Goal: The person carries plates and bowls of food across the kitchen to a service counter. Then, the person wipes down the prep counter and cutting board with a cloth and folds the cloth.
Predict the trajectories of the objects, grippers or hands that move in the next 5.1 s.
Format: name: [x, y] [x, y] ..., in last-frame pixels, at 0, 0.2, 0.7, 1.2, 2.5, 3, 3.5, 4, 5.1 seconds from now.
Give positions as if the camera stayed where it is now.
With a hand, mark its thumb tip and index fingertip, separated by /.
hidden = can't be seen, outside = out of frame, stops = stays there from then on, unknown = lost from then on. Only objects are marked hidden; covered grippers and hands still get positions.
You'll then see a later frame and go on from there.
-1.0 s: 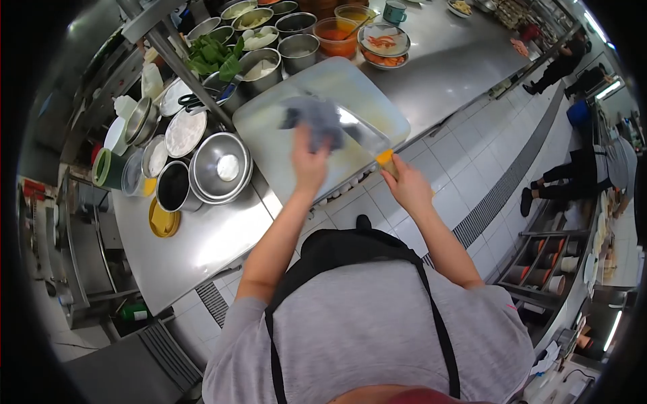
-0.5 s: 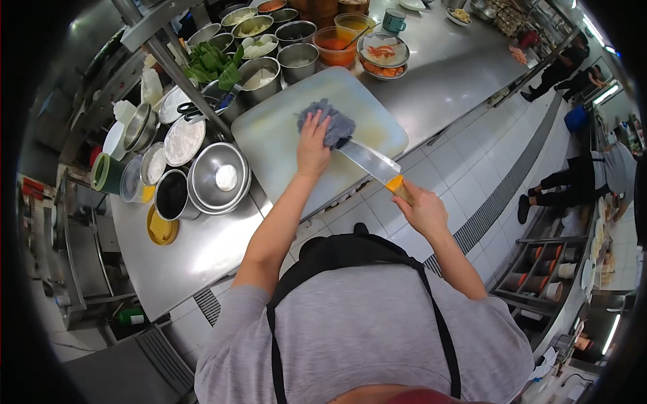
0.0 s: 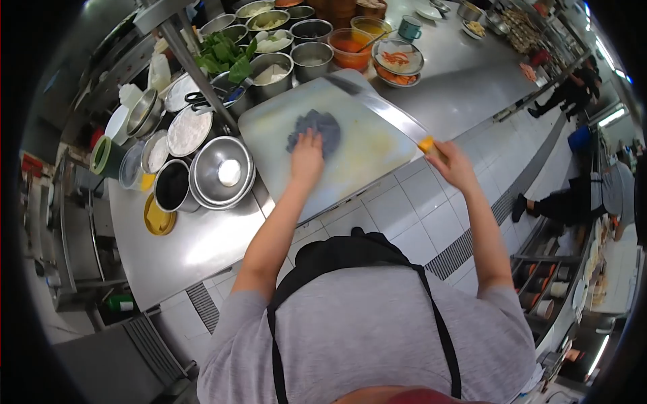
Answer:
gray cleaning cloth: [317, 131] [329, 164] [304, 123] [347, 117] [459, 107] [495, 80] [515, 89] [494, 86] [505, 84]
long knife with yellow handle: [396, 118] [327, 104] [324, 89] [327, 81] [360, 77] stops
left hand: [316, 149]/[315, 131] [321, 180]/[326, 158] [308, 136]/[297, 117] [364, 128]/[360, 110] [448, 102]/[445, 92] [480, 93]/[469, 76] [509, 92]/[512, 85] [481, 77]/[477, 75] [498, 34]/[493, 32]
right hand: [426, 155]/[432, 141] [373, 111]/[369, 99] [334, 95]/[332, 91] [340, 92]/[337, 84] [471, 86]/[468, 82] [520, 58]/[517, 56] [529, 64]/[526, 62] [519, 69]/[516, 66] [526, 72]/[528, 73]

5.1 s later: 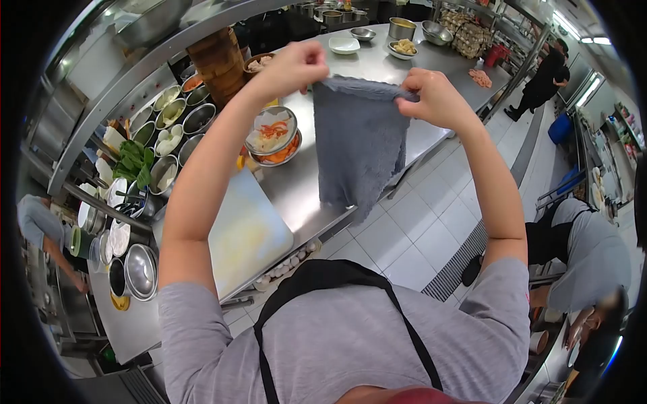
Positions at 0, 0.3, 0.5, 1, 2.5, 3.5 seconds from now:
gray cleaning cloth: [359, 139] [370, 167] [364, 161] [368, 137] [374, 59] [344, 161]
left hand: [325, 64]/[318, 66] [363, 122]/[362, 106] [358, 126]/[355, 120] [320, 131]/[324, 122] [327, 26]/[326, 23] [322, 187]/[325, 176]
right hand: [400, 100]/[409, 98] [372, 119]/[380, 112] [376, 112]/[384, 107] [397, 87]/[394, 81] [426, 47]/[426, 41] [368, 182]/[365, 174]

